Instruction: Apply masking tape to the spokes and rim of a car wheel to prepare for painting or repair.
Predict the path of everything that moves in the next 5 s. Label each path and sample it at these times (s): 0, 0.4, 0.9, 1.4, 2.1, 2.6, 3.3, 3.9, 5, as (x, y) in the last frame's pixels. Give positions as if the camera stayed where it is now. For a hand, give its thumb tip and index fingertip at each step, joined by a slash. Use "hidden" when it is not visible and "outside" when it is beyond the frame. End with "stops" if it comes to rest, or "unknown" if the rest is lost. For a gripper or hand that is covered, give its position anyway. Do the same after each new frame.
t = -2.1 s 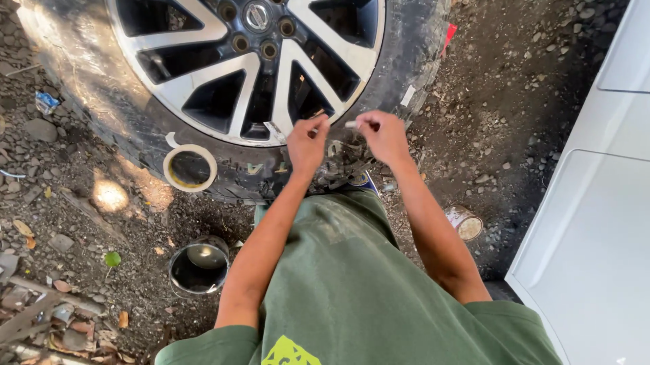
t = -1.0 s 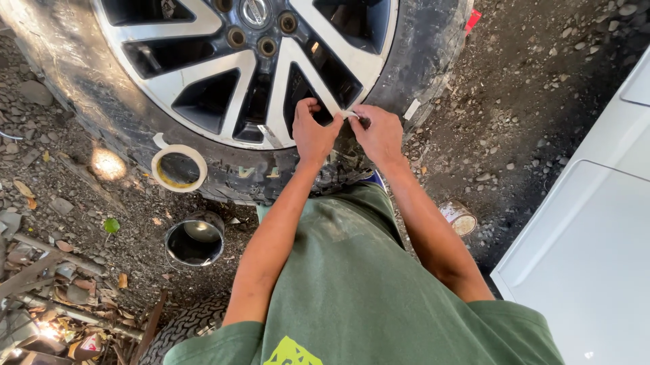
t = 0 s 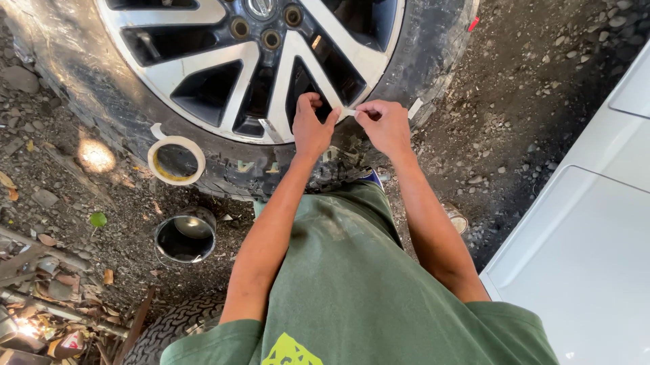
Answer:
small strip of masking tape: (347, 112) (346, 109) (348, 108) (350, 106) (375, 94) (383, 94) (356, 130) (351, 112) (349, 107)
left hand: (339, 111)/(316, 98) (338, 111)/(316, 98) (345, 108)/(316, 97) (347, 107)/(316, 97) (346, 109)/(315, 97) (339, 116)/(312, 93) (355, 132)/(350, 130) (342, 118)/(342, 120) (346, 106)/(317, 104)
right hand: (358, 113)/(360, 108) (355, 110)/(358, 106) (354, 108)/(358, 104) (352, 109)/(356, 107) (376, 98)/(375, 90) (378, 114)/(380, 88) (364, 146)/(356, 125) (360, 115)/(362, 106) (348, 120)/(363, 108)

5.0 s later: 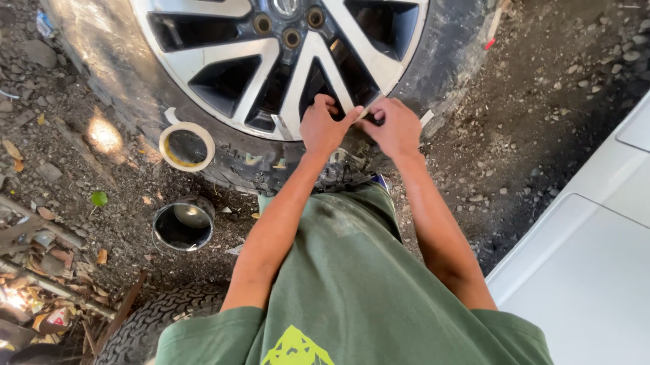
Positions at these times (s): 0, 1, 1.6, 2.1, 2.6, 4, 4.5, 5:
gray metal cutter blade: (281, 127) (281, 127) (272, 119) (384, 101) (387, 104) (368, 121) stops
left hand: (359, 111)/(332, 105) (354, 110)/(329, 105) (261, 108)/(254, 103) (342, 121)/(326, 111) (362, 119)/(336, 111) (359, 128)/(341, 114) (359, 127)/(341, 113) (352, 116)/(339, 113)
right hand: (360, 124)/(376, 114) (379, 105)/(381, 101) (333, 133)/(336, 126) (391, 112)/(391, 107) (396, 115)/(397, 110) (375, 131)/(370, 122) (376, 129)/(369, 123) (381, 129)/(376, 121)

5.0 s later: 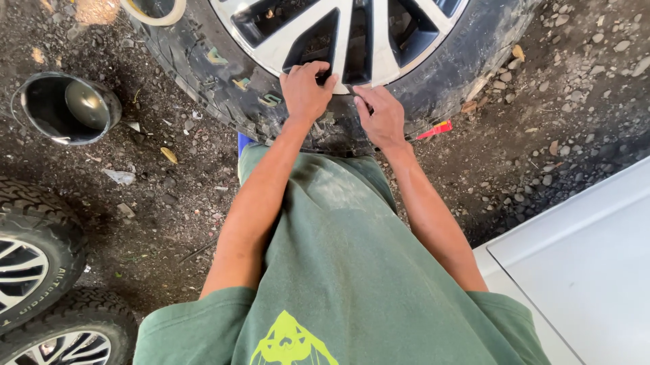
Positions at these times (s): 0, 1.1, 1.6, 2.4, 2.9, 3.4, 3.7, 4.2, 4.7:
gray metal cutter blade: (350, 89) (350, 88) (349, 87) (352, 86) (349, 68) (340, 71) (340, 70) (338, 67) (343, 58)
right hand: (357, 99)/(357, 89) (356, 97)/(353, 86) (359, 94)/(354, 87) (364, 90)/(358, 86) (349, 77)/(355, 73) (342, 78)/(347, 75) (342, 78)/(347, 74) (340, 75)/(344, 72) (342, 68)/(345, 64)

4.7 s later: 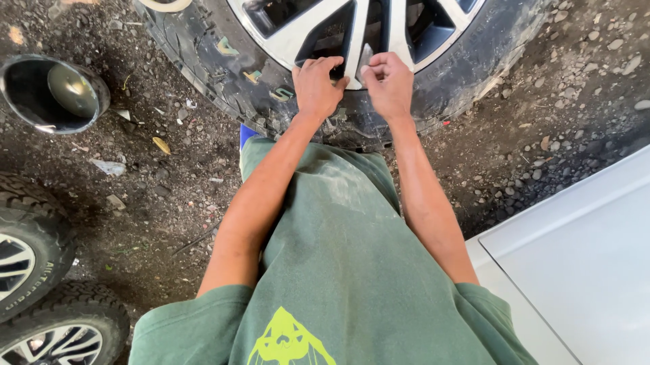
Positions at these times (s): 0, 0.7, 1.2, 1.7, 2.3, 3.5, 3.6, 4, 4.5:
gray metal cutter blade: (366, 57) (410, 79) stops
left hand: (347, 82)/(340, 63) (358, 76)/(361, 75) (357, 89)/(366, 78) (361, 79)/(363, 80) (373, 66)/(373, 60) (376, 66)/(372, 66) (380, 81)/(374, 63) (372, 76)/(362, 55) (377, 68)/(362, 47)
right hand: (365, 67)/(368, 64) (409, 84)/(415, 82) stops

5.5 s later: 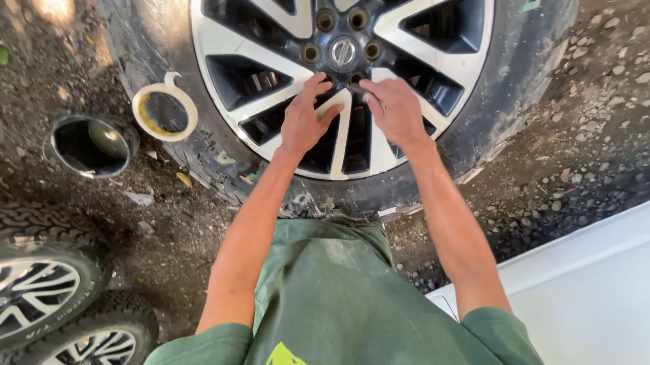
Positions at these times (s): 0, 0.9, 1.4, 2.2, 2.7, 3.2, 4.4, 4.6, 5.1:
gray metal cutter blade: hidden hidden (347, 82) (350, 87) (351, 89) stops
left hand: (340, 107)/(321, 74) (326, 91)/(313, 66) stops
right hand: (368, 97)/(363, 84) (358, 83)/(346, 78) (358, 86)/(349, 79) (355, 97)/(353, 83) (356, 100)/(354, 86) (356, 105)/(356, 93) stops

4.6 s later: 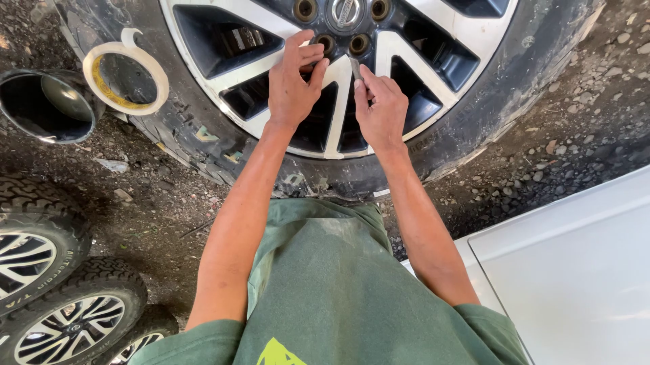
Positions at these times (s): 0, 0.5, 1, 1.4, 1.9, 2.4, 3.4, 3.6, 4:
left hand: (325, 61)/(311, 33) (325, 61)/(310, 33) (324, 61)/(309, 32) (326, 61)/(309, 32) (326, 61)/(309, 32) (325, 60)/(310, 32) (339, 63)/(360, 29) (333, 68)/(360, 31) (329, 67)/(355, 29)

